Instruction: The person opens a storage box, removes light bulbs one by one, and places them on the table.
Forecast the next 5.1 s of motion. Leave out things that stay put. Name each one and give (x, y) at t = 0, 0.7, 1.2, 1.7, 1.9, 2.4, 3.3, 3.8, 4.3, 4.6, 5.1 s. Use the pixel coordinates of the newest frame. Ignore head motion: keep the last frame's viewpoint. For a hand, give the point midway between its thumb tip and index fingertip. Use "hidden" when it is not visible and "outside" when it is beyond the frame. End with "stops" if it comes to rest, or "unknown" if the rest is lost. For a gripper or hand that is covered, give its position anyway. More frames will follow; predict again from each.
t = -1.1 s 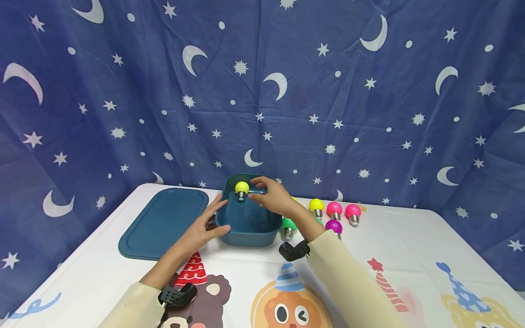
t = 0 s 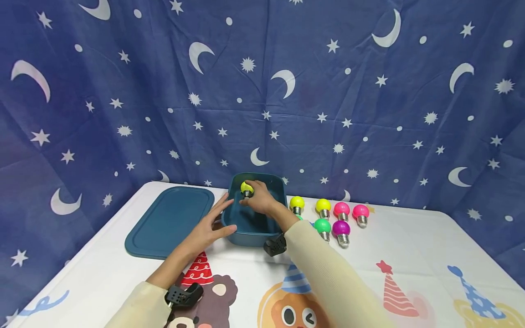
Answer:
yellow light bulb: (247, 190) (245, 190) (243, 194) (245, 197) (246, 199) (244, 201) (272, 196) (296, 200) (329, 207) (346, 210) (363, 222)
right hand: (242, 191) (240, 192) (239, 194) (241, 199) (242, 199) (240, 200) (268, 196) (292, 200) (325, 207) (342, 209) (358, 219)

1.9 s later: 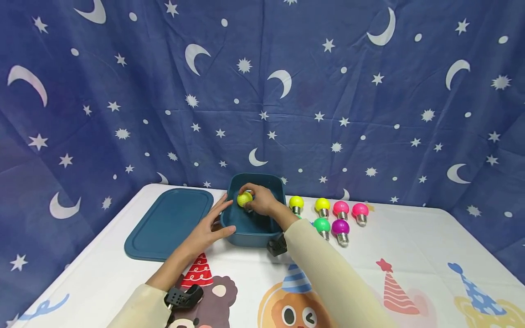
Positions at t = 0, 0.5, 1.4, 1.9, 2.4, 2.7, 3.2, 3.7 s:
yellow light bulb: (244, 200) (242, 201) (270, 196) (294, 200) (327, 206) (344, 209) (361, 220) hidden
right hand: (240, 199) (239, 201) (267, 196) (290, 200) (323, 206) (340, 208) (357, 217) unknown

